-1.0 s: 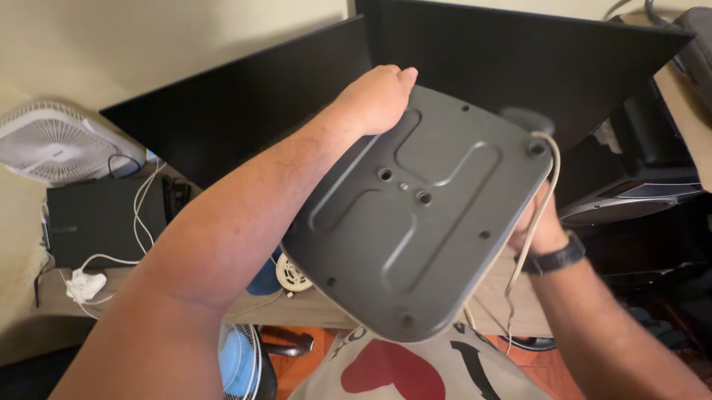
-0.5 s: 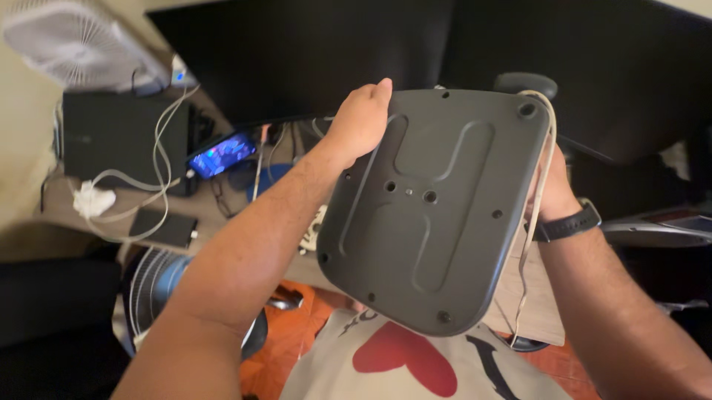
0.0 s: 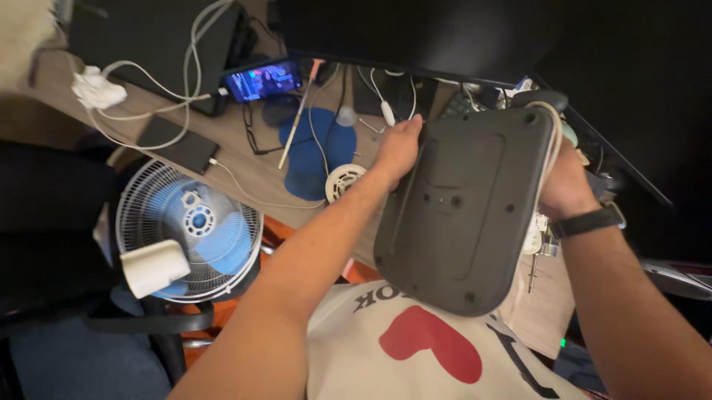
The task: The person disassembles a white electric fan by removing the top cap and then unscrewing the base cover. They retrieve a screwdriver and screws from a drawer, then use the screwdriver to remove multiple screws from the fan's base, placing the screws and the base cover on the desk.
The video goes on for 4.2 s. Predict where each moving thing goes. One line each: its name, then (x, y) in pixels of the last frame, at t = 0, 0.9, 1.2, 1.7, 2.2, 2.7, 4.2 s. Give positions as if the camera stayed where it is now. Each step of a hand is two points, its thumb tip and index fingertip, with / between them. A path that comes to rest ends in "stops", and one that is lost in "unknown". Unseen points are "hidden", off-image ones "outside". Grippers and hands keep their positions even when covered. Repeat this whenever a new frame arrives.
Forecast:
white fan body with dark gray base: (462, 209) (450, 214) (451, 210) (455, 199) (448, 207) (460, 194) (466, 212)
left hand: (416, 118)/(423, 126) (414, 151)/(417, 163) (416, 156)/(418, 165) (419, 151)/(419, 161) (419, 149)/(420, 156) (403, 182)/(406, 179) (435, 132)/(435, 141)
right hand: (509, 141)/(506, 133) (495, 218)/(500, 174) (486, 214)/(498, 173) (489, 213)/(497, 176) (488, 215)/(495, 179) (497, 212)/(503, 177) (502, 225)/(512, 190)

